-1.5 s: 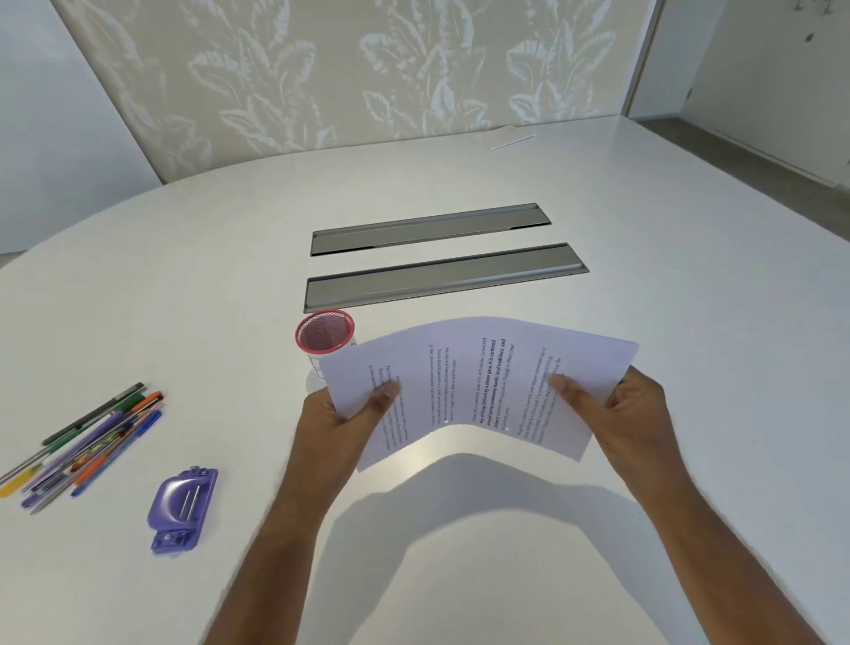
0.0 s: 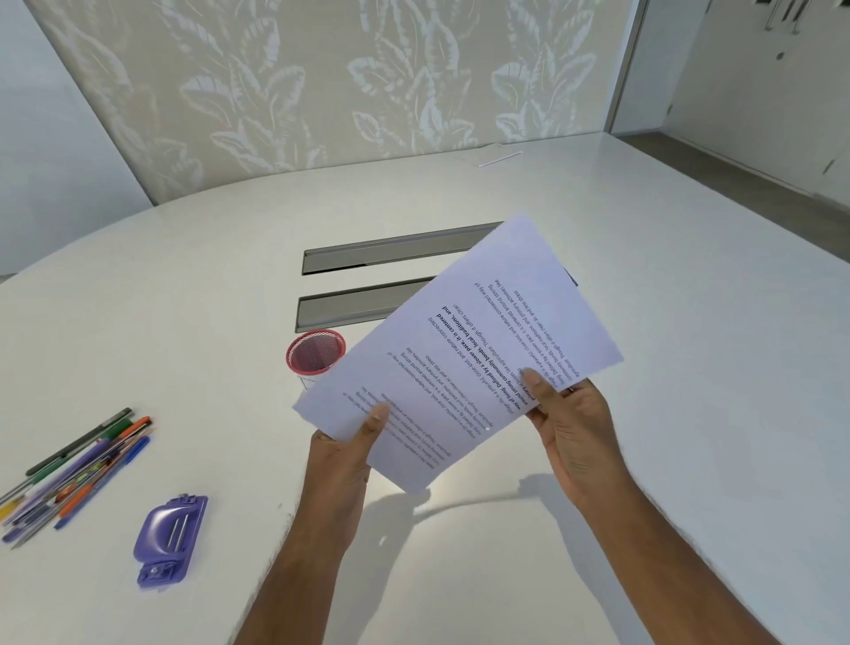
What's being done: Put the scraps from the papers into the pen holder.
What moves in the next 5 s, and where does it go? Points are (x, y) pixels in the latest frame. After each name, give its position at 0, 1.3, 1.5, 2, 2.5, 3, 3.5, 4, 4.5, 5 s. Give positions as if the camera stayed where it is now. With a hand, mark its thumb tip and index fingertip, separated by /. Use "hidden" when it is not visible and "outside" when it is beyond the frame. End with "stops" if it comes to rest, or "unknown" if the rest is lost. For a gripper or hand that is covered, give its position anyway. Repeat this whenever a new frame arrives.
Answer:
printed white paper sheets: (458, 356) (473, 389) (475, 393) (465, 385) (415, 340) (438, 361) (477, 387) (476, 398) (482, 395) (460, 386)
left hand: (383, 404)/(375, 375) (435, 395)/(437, 378) (439, 401)/(439, 383) (430, 399)/(428, 380) (397, 372)/(383, 335) (395, 382)/(375, 343) (379, 398)/(380, 385) (400, 418)/(400, 397) (407, 425)/(405, 408) (385, 414)/(385, 397)
right hand: (525, 373)/(532, 345) (512, 383)/(512, 369) (512, 391)/(513, 376) (512, 404)/(512, 382) (524, 418)/(525, 394) (528, 402)/(531, 376) (565, 388)/(565, 376) (544, 408)/(547, 402) (543, 419)/(550, 407) (552, 407)/(560, 400)

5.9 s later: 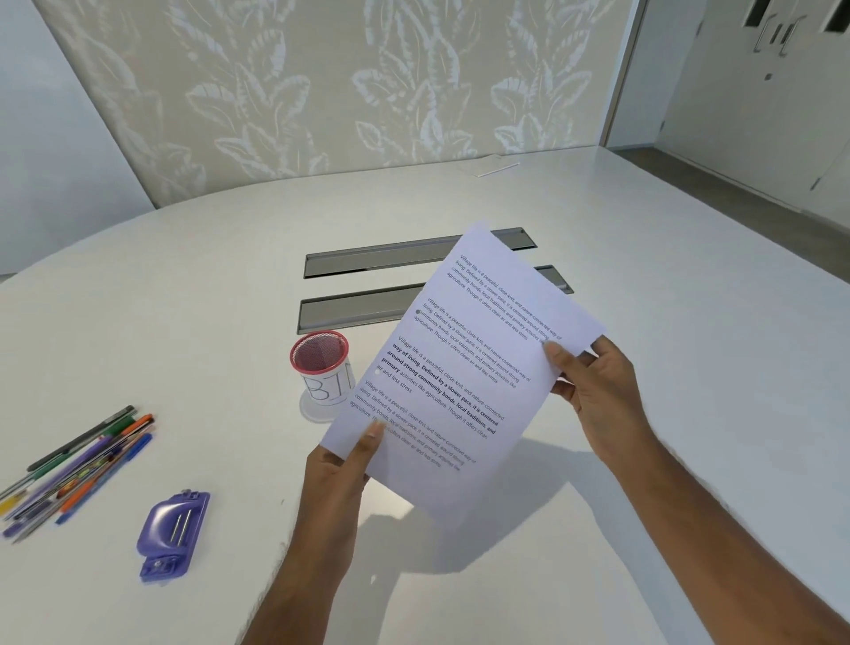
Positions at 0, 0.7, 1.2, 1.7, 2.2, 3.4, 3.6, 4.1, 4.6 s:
printed white paper sheets: (461, 370) (487, 422) (499, 450) (499, 465) (501, 470) (447, 467) stops
tiny paper scraps: (282, 501) (282, 501) (282, 501) hidden hidden hidden hidden (265, 504) (257, 509)
left hand: (379, 426)/(381, 400) (437, 512)/(427, 489) (468, 545)/(453, 517) (475, 548)/(457, 509) (472, 534)/(468, 500) (282, 546)/(266, 513) (281, 552)/(267, 517) (264, 559)/(255, 525) (258, 555)/(255, 520)
right hand: (550, 344)/(554, 322) (535, 349)/(538, 340) (526, 377)/(528, 369) (519, 394)/(521, 386) (520, 394)/(517, 380) (351, 481)/(346, 480) (313, 497)/(311, 495) (282, 499)/(280, 503) (277, 499)/(273, 504)

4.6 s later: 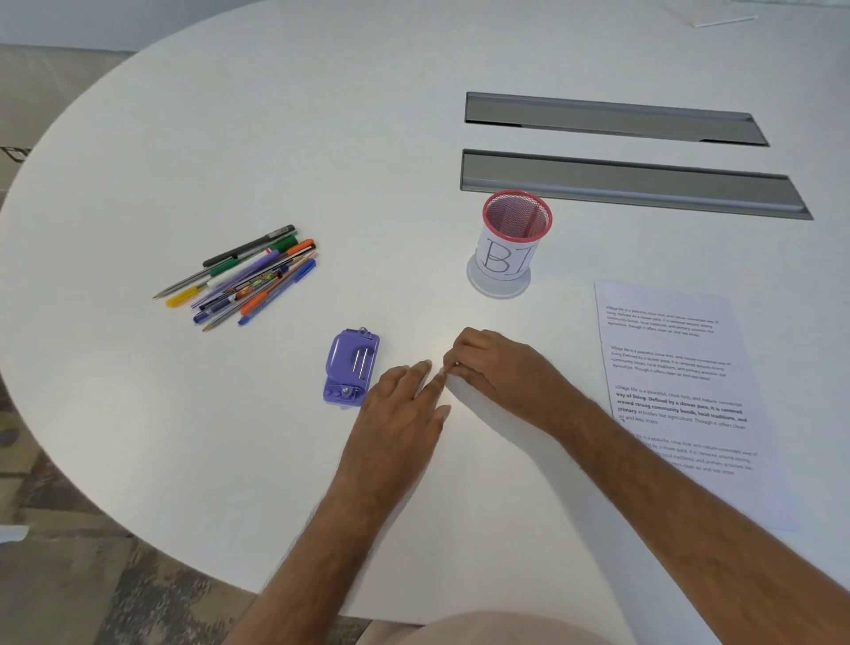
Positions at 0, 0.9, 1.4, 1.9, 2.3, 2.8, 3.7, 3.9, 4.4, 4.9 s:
tiny paper scraps: (445, 370) (442, 374) (445, 371) (442, 339) (441, 313) (475, 261) (533, 176) (533, 177) (536, 183) hidden
left hand: (432, 410)/(431, 377) (417, 374)/(425, 372) (405, 380)/(424, 381) (412, 349)/(423, 354) (422, 292)/(436, 297) (509, 197)/(512, 193) (508, 186)/(513, 177) (511, 188)/(515, 177) (511, 196)/(516, 193) (513, 192)/(513, 188)
right hand: (456, 364)/(449, 367) (447, 369)/(449, 371) (448, 367)/(455, 365) (482, 344)/(482, 353) (520, 303)/(519, 308) (547, 210)/(552, 211) (539, 193)/(531, 189) (552, 189)/(529, 187) (542, 196)/(537, 188) (536, 202)/(531, 198)

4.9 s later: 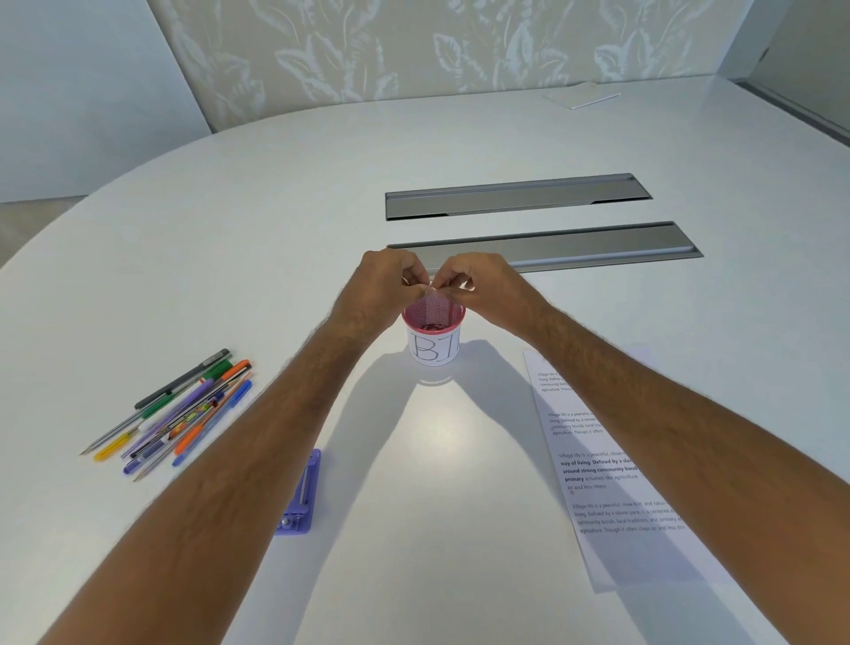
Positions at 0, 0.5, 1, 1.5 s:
left hand: (421, 290)/(421, 287) (430, 296)/(421, 298) (415, 317)/(408, 277) (407, 390)/(384, 353)
right hand: (446, 294)/(440, 292) (448, 299)/(439, 295) (467, 310)/(452, 267) (481, 390)/(498, 346)

